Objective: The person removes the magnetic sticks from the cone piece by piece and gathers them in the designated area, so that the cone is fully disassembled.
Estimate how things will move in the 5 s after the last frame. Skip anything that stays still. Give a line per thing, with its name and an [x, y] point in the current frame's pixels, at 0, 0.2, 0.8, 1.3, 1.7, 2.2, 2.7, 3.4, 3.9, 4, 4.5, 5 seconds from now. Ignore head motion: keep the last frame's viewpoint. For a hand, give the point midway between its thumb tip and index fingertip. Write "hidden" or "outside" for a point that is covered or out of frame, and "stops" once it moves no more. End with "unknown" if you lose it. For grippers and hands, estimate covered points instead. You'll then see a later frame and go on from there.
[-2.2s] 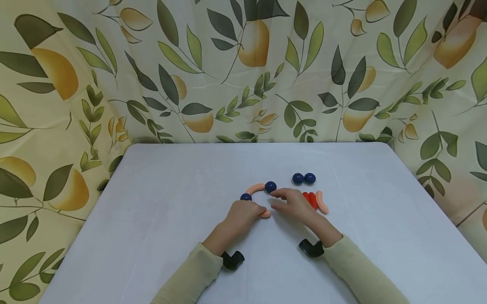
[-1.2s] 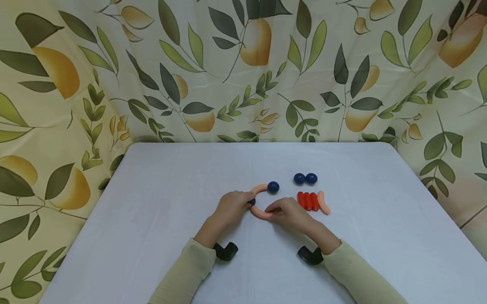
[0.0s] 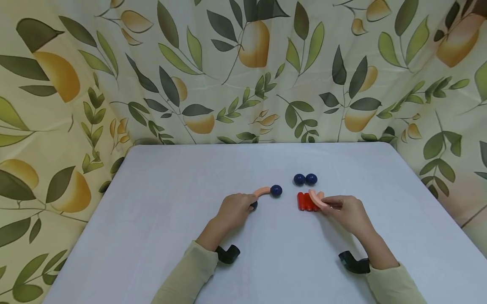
curved peach magnetic stick: [317, 200] [324, 200] [333, 204] stops
dark blue magnetic ball: [253, 204] [254, 204] [253, 204] [253, 204] [255, 205] [259, 208] [265, 215] [271, 215] [271, 220] [272, 220] [276, 222] [309, 199]
curved peach magnetic stick: [262, 191] [261, 190] [261, 190] [261, 190] [261, 191] [261, 192] [261, 197] [263, 199] [261, 218] stops
dark blue magnetic ball: [276, 191] [276, 190] [275, 190] [275, 189] [274, 188] [273, 187] [272, 188] [271, 190] [253, 196] stops
left hand: [263, 205] [263, 206] [263, 205] [263, 205] [266, 208] [269, 211] [271, 214] [271, 215] [271, 220] [272, 222] [276, 222] [270, 222]
right hand: [330, 204] [336, 204] [345, 209] [341, 210] [341, 200] [309, 203] [290, 211] [271, 215] [272, 221] [273, 222] [279, 224] [311, 198]

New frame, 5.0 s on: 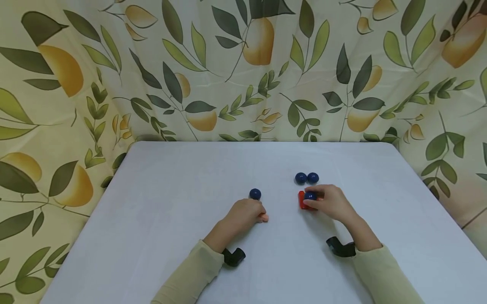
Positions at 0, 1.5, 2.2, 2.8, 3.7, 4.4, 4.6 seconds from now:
dark blue magnetic ball: [310, 198] [325, 178] stops
curved peach magnetic stick: [263, 217] [264, 216] [263, 214] [262, 212] [284, 211] [316, 200] [321, 199]
dark blue magnetic ball: [255, 194] [255, 194] [259, 195] [257, 195] [261, 195] [280, 186] [284, 184]
left hand: [271, 220] [272, 219] [272, 192] [267, 190] [270, 192] [290, 183] [293, 180]
right hand: [312, 197] [331, 176] [285, 200] [274, 215] [298, 215] [331, 204] [335, 203]

